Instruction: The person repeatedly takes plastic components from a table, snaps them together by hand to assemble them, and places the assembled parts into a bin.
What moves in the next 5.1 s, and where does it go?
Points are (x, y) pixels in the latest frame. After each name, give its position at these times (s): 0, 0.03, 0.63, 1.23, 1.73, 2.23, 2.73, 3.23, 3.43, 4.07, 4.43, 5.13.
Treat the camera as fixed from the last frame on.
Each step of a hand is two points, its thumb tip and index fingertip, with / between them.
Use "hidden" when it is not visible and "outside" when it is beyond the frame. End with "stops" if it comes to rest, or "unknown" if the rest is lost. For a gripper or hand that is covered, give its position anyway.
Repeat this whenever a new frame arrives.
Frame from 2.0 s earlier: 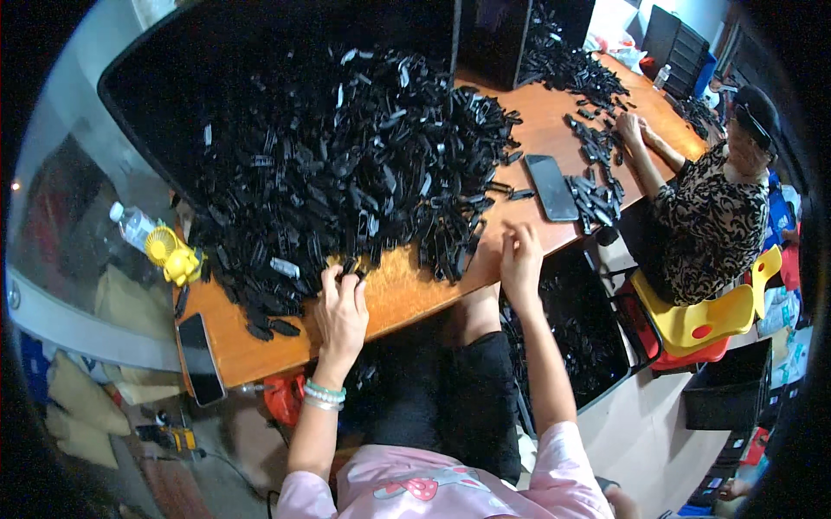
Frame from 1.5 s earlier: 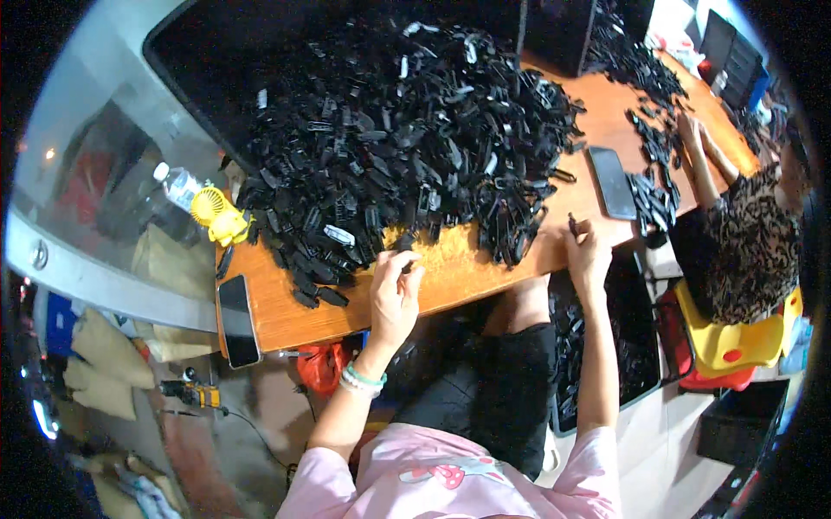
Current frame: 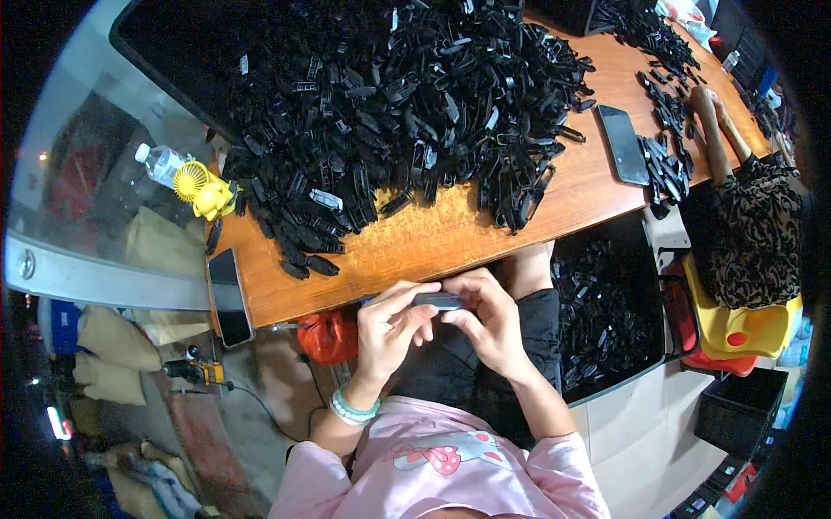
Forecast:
black plastic cover: (393, 204) (393, 204) (407, 226) (421, 248) (446, 286) (446, 295) (454, 292) (455, 295) hidden hidden hidden hidden
black plastic clip frame: hidden hidden hidden (426, 242) (477, 282) (463, 296) (462, 294) (466, 300) hidden hidden hidden hidden
left hand: (432, 299)/(433, 279) (432, 300)/(435, 282) (402, 204)/(398, 195) (429, 266)/(423, 246) (442, 296)/(438, 273) (445, 303)/(435, 278) (458, 299)/(450, 278) (443, 295)/(441, 276) (339, 458)/(419, 467) (289, 515)/outside (276, 472)/outside (407, 204)/(407, 197)
right hand: (441, 314)/(444, 283) (441, 313)/(445, 286) (460, 173)/(447, 154) (421, 257)/(420, 229) (474, 297)/(463, 262) (468, 306)/(455, 270) (465, 308)/(458, 274) (460, 313)/(463, 286) (447, 313)/(447, 291) (487, 288)/(481, 281) (581, 176)/(578, 158) (556, 165)/(555, 149)

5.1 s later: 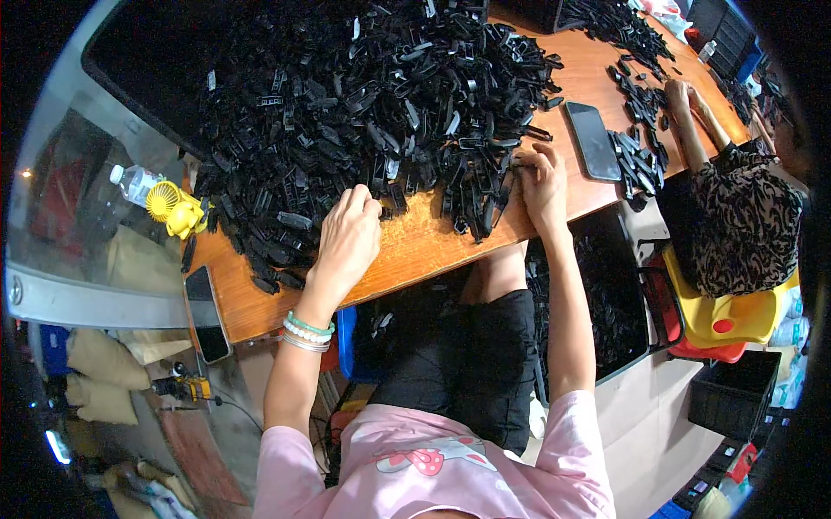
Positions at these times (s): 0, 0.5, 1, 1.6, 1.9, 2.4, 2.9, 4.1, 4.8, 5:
black plastic cover: (379, 210) (421, 285) (428, 305) (412, 307) (413, 312) (421, 307) hidden hidden hidden hidden
black plastic clip frame: (518, 169) (472, 276) (454, 304) (421, 311) (425, 315) (430, 309) hidden hidden hidden hidden
black plastic cover: (359, 236) (359, 236) (359, 236) (359, 236) (359, 236) (359, 236) (372, 230) (403, 309) (411, 310) (416, 307)
black plastic clip frame: hidden hidden hidden hidden hidden hidden (510, 186) (424, 309) (428, 310) (432, 307)
left hand: (372, 214)/(372, 207) (425, 294)/(425, 272) (426, 318)/(420, 294) (423, 311)/(420, 289) (400, 310)/(405, 292) (394, 288)/(400, 276) (374, 233)/(370, 218) (406, 318)/(402, 299) (409, 310)/(413, 289) (411, 307)/(419, 288)
right hand: (525, 166)/(523, 150) (472, 273)/(469, 246) (445, 317)/(440, 289) (421, 326)/(421, 286) (409, 325)/(418, 295) (424, 312)/(424, 292) (528, 203)/(517, 183) (433, 321)/(419, 283) (432, 310)/(430, 286) (435, 303)/(432, 290)

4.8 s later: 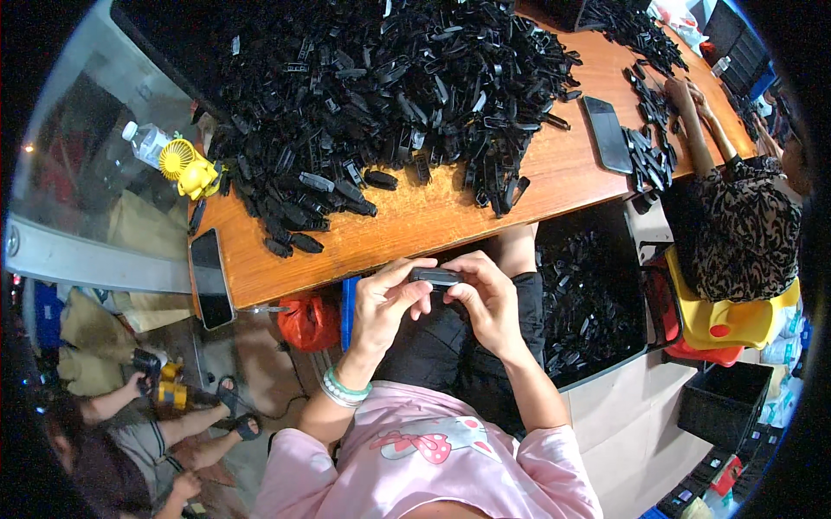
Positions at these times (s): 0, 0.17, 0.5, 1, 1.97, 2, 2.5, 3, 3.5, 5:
black plastic cover: (380, 179) (380, 179) (390, 179) (392, 201) (442, 265) (442, 265) (446, 265) (434, 270) hidden hidden
black plastic clip frame: (518, 191) (518, 191) (518, 191) (530, 197) (460, 267) (460, 267) (455, 268) (447, 275) hidden hidden
left hand: (428, 278)/(432, 257) (431, 275)/(438, 257) (381, 179)/(386, 168) (369, 200)/(379, 189) (440, 275)/(435, 250) (440, 276)/(436, 252) (449, 271)/(445, 251) (431, 276)/(436, 258) (394, 163)/(392, 132) (445, 283)/(439, 260)
right hand: (450, 280)/(449, 255) (453, 273)/(451, 260) (478, 240)/(476, 232) (537, 206)/(535, 193) (462, 280)/(454, 247) (463, 279)/(455, 246) (456, 281)/(457, 241) (443, 280)/(443, 263) (438, 166)/(431, 130) (491, 273)/(475, 241)

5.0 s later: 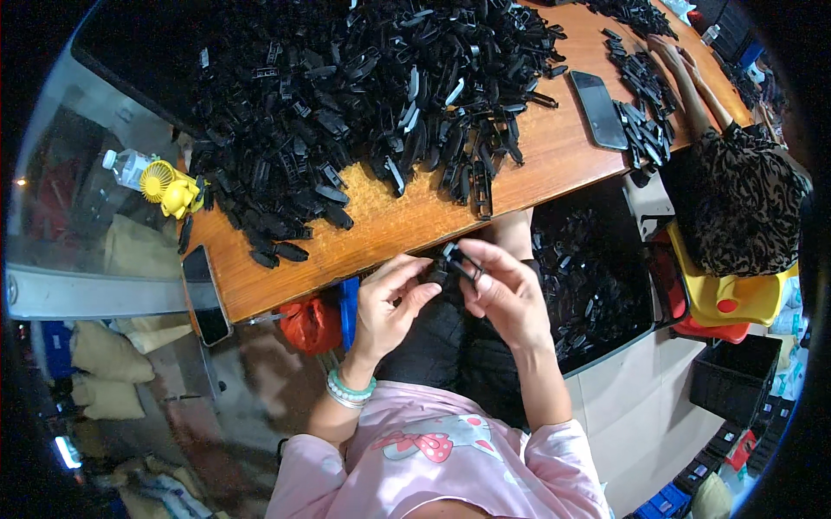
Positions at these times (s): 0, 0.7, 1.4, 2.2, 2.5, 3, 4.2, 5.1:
black plastic clip frame: (464, 263) (441, 285) (443, 283) hidden hidden hidden hidden hidden
black plastic cover: hidden hidden hidden (374, 180) (370, 168) (357, 176) (431, 265) hidden
black plastic clip frame: hidden hidden hidden (505, 169) (506, 165) (523, 172) (443, 274) hidden
black plastic cover: hidden hidden hidden hidden hidden hidden (329, 195) (333, 177)
left hand: (434, 283)/(427, 259) (427, 294)/(419, 270) (423, 284)/(424, 260) (384, 174)/(373, 172) (377, 168)/(366, 167) (367, 165)/(353, 166) (433, 268)/(427, 237) (329, 198)/(333, 186)
right hand: (480, 272)/(462, 238) (448, 299)/(441, 265) (429, 296)/(436, 263) (512, 175)/(507, 164) (518, 170)/(513, 159) (525, 172)/(527, 154) (439, 286)/(443, 239) (507, 186)/(506, 175)

